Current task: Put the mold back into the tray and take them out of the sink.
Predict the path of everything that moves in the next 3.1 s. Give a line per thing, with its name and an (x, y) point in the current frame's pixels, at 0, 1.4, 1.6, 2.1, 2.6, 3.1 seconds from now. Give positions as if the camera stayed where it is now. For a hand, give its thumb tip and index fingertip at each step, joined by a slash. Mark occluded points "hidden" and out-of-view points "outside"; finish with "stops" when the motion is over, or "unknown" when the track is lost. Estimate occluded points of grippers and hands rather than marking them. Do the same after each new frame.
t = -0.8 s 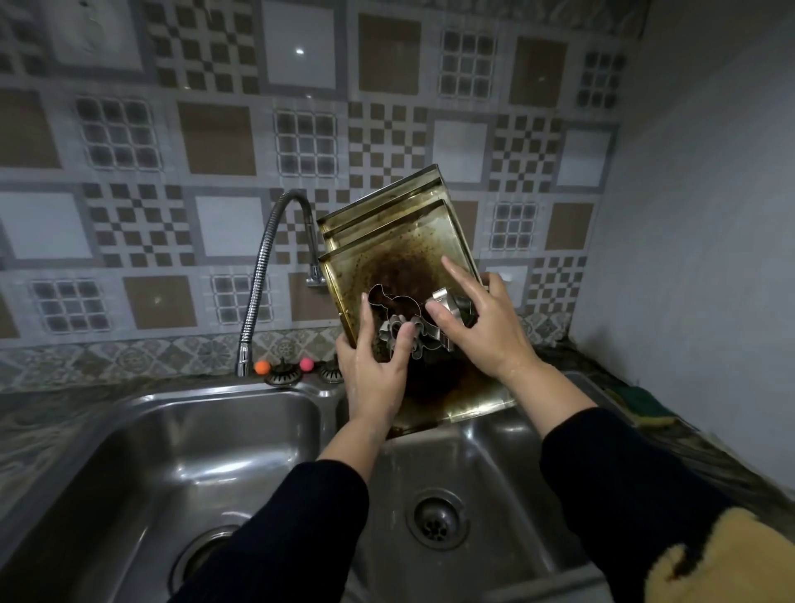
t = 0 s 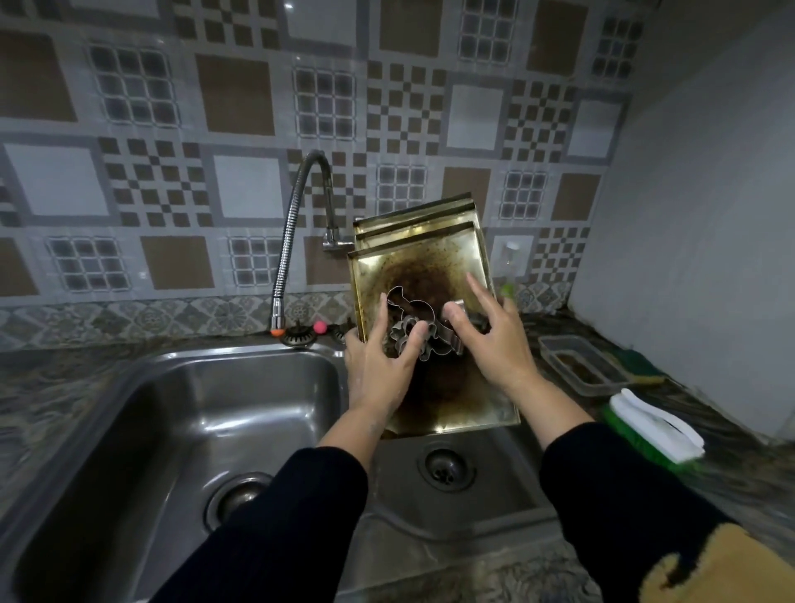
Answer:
stack of golden baking trays: (429, 317) outside outside outside outside outside
bunch of metal cookie molds: (421, 327) outside outside outside outside outside
left hand: (428, 322)/(387, 289) outside outside outside outside outside
right hand: (445, 304)/(467, 267) outside outside outside outside/(23, 345) outside/(51, 347)

